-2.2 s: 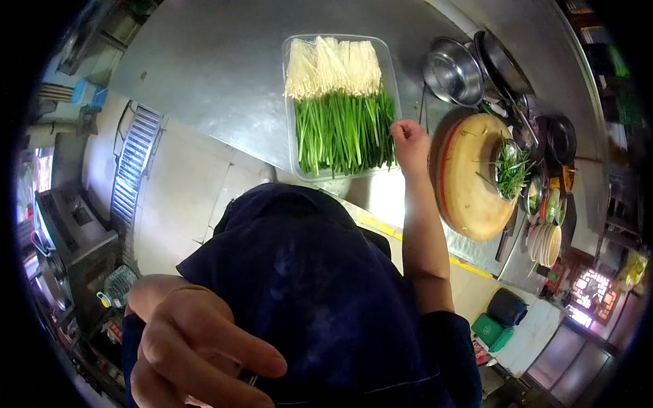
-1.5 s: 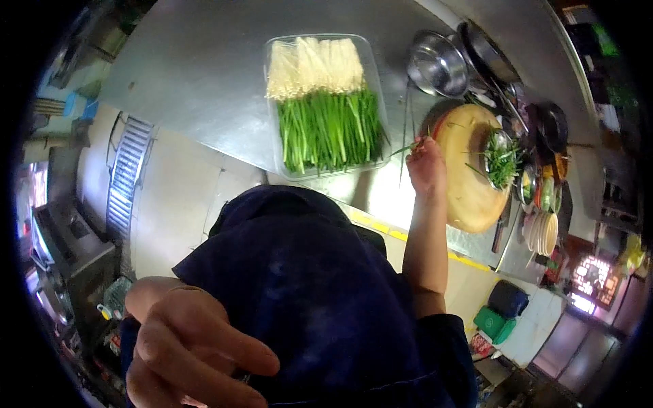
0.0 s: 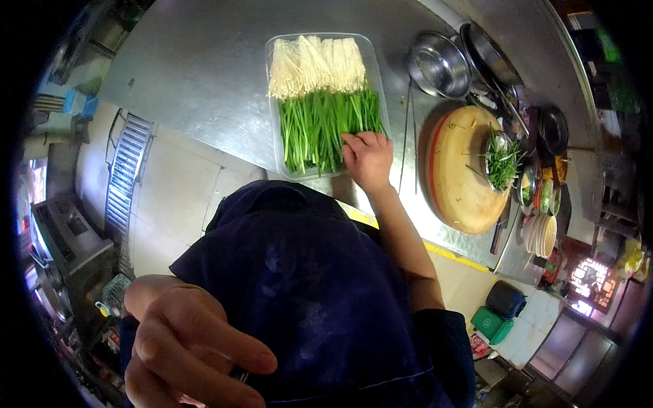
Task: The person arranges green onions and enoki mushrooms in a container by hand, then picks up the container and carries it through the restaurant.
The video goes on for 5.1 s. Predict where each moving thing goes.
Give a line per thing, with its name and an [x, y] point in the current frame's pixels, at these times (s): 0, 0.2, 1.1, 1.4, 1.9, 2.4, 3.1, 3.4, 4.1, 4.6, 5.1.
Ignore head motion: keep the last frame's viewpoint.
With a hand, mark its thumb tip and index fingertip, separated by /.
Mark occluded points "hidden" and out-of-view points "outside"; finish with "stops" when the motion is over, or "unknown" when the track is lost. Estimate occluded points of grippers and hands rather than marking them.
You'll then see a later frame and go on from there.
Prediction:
right hand: [348, 148]/[347, 136] [349, 150]/[345, 135] [340, 139]/[342, 137] [345, 138]/[346, 138] [349, 140]/[349, 140] [341, 142]/[347, 141] [355, 132]/[357, 127] [338, 146]/[346, 140] [351, 133]/[345, 132] [360, 135]/[354, 131] [343, 138]/[348, 138]

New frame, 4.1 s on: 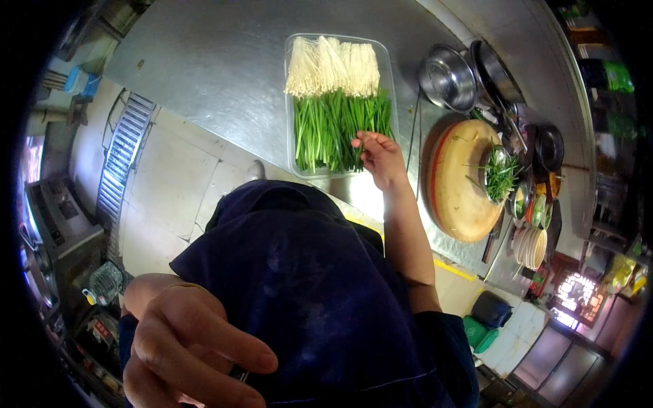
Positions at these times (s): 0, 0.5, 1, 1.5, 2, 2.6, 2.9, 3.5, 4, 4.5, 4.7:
thin green onion strand: hidden hidden hidden hidden [396, 142] [509, 180] hidden hidden hidden hidden hidden
right hand: [365, 136]/[359, 135] [373, 139]/[367, 135] [356, 141]/[361, 141] [356, 140]/[361, 146] [406, 150]/[401, 151] [507, 182]/[513, 177] [492, 164]/[493, 162] [492, 154]/[493, 151] [479, 136]/[477, 131] [518, 178]/[522, 174] [505, 184]/[507, 183]

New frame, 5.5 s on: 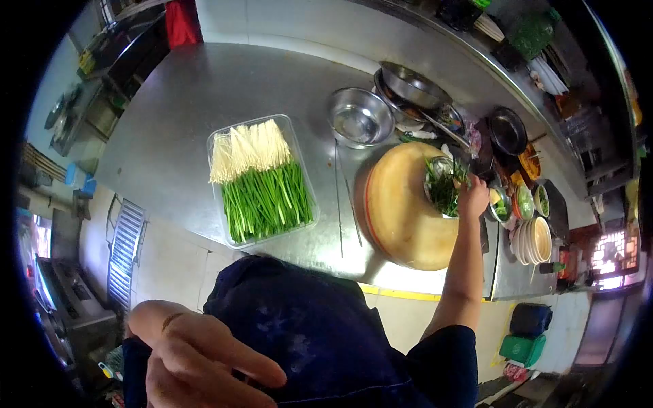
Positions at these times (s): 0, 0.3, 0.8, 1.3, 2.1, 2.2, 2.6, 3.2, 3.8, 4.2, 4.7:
right hand: [465, 183]/[469, 176] [454, 189]/[457, 183] [435, 179]/[435, 167] [433, 173]/[439, 158] [322, 209]/[329, 202] [325, 208]/[332, 200] [333, 213]/[337, 208] [338, 214]/[339, 213] [339, 216]/[341, 217] [351, 226]/[354, 227] [419, 232]/[420, 234]

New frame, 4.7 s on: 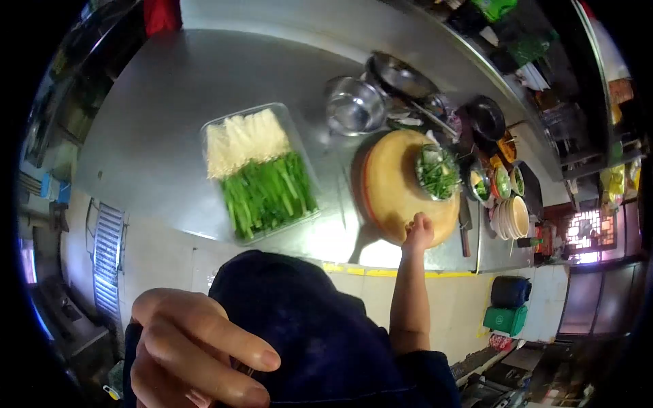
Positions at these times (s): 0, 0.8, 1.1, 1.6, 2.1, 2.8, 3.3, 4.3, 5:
crumpled white tissue: [432, 137] [432, 137] [432, 137] [432, 137] [432, 137] [449, 166] [454, 200] [423, 213] [459, 179]
left hand: outside [541, 304]/[532, 297] [543, 266]/[533, 267] [541, 234]/[549, 208] [527, 196]/[517, 204] [508, 170]/[503, 181] [509, 241]/[510, 252] [448, 356]/[462, 354] [522, 295]/[519, 290]
right hand: [417, 214]/[418, 216] [463, 213]/[462, 211] [457, 197]/[457, 197] [448, 186]/[448, 183] [451, 140]/[451, 141] [455, 167]/[454, 168] [453, 210]/[452, 203] [424, 219]/[426, 214] [459, 183]/[461, 179]

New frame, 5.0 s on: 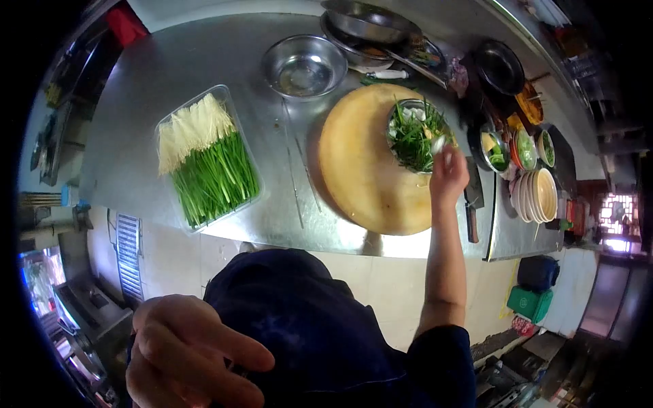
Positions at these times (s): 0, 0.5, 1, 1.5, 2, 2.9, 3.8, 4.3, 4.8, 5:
clear plastic container of green onions and enoki mushrooms: [207, 156] [207, 156] [207, 156] [207, 156] [207, 156] [194, 177] [204, 207] [366, 350] [420, 371] [440, 371]
crumpled white tissue: [439, 146] [428, 126] stops
right hand: [439, 152]/[442, 146] [449, 119]/[452, 120] unknown

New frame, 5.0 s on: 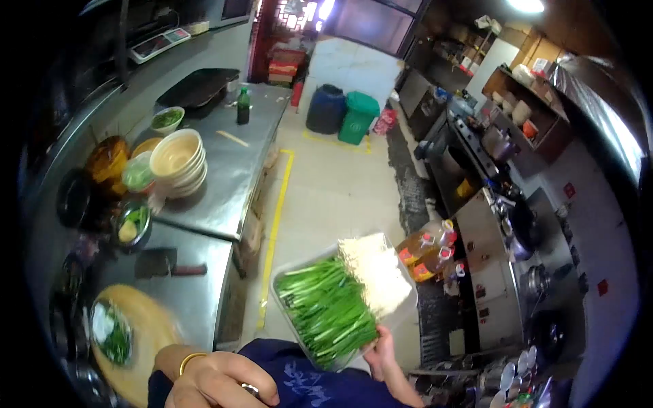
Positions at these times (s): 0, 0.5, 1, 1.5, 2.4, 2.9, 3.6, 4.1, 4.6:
clear plastic container of green onions and enoki mushrooms: [345, 297] [390, 229] [351, 122] [338, 81] [292, 49] [283, 45] [247, 32] [237, 37] [236, 31]
left hand: outside [295, 104]/[299, 76] [323, 53]/[326, 40] [302, 30]/[304, 26] [289, 23]/[291, 19] [277, 14]/[278, 11] [254, 10]/[254, 8] [232, 15]/[232, 13] [233, 13]/[233, 10]
right hand: [377, 325]/[364, 323] [406, 250]/[399, 249] [372, 139]/[365, 139] [353, 92]/[348, 93] [303, 55]/[300, 58] [294, 50]/[293, 52] [254, 36]/[252, 37] [243, 40]/[241, 41] [242, 34]/[240, 35]

